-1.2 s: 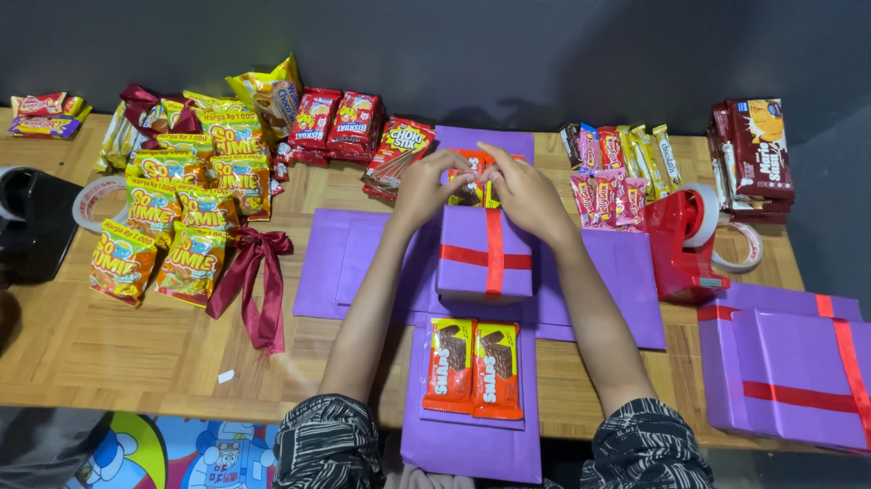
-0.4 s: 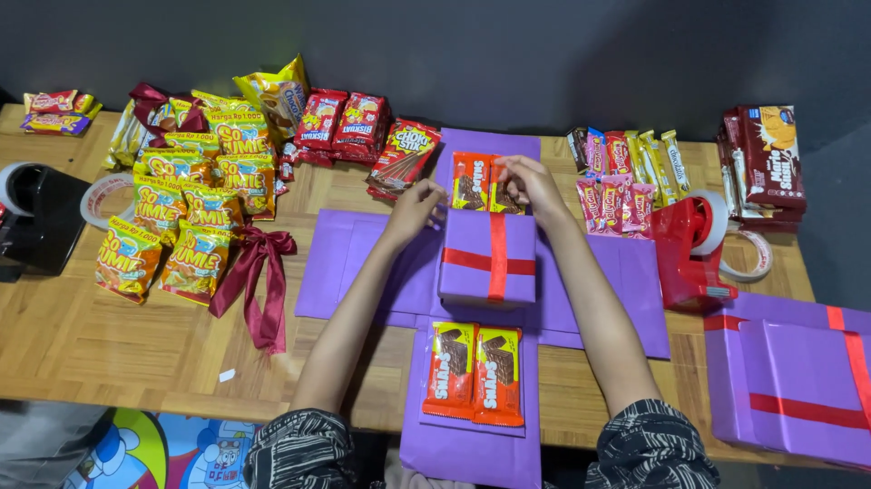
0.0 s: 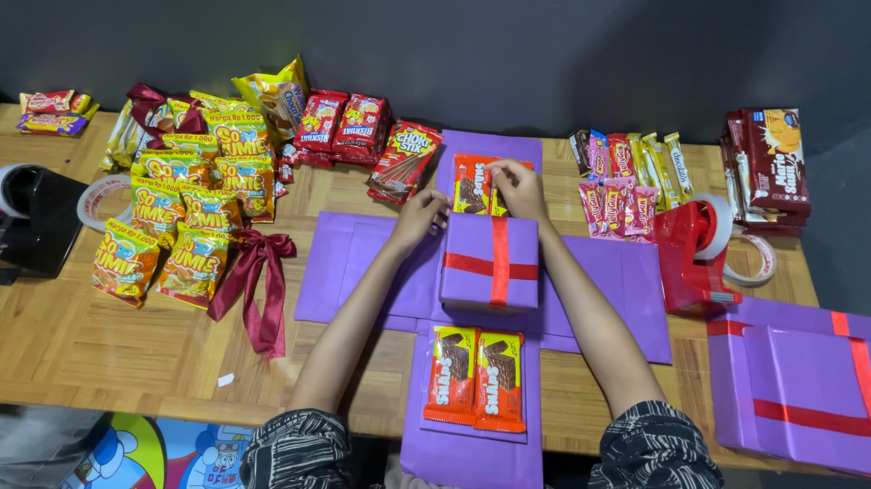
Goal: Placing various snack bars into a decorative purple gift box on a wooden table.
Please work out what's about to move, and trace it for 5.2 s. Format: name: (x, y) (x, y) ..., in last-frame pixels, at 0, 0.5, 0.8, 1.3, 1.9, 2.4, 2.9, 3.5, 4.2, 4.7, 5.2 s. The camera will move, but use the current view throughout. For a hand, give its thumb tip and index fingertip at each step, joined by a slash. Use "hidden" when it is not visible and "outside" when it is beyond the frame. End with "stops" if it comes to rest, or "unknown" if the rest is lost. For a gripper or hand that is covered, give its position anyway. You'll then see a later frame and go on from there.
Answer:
left hand: (444, 200)/(449, 202) (442, 202)/(449, 206) (440, 200)/(448, 205) (439, 199)/(445, 207) (444, 202)/(439, 208) (441, 196)/(440, 200) (448, 191)/(445, 193) (450, 202)/(440, 204) (445, 201)/(436, 207) (445, 204)/(435, 211) (448, 208)/(429, 209)
right hand: (493, 171)/(485, 166) (471, 201)/(462, 198) (467, 203)/(459, 198) (461, 209)/(461, 203) stops

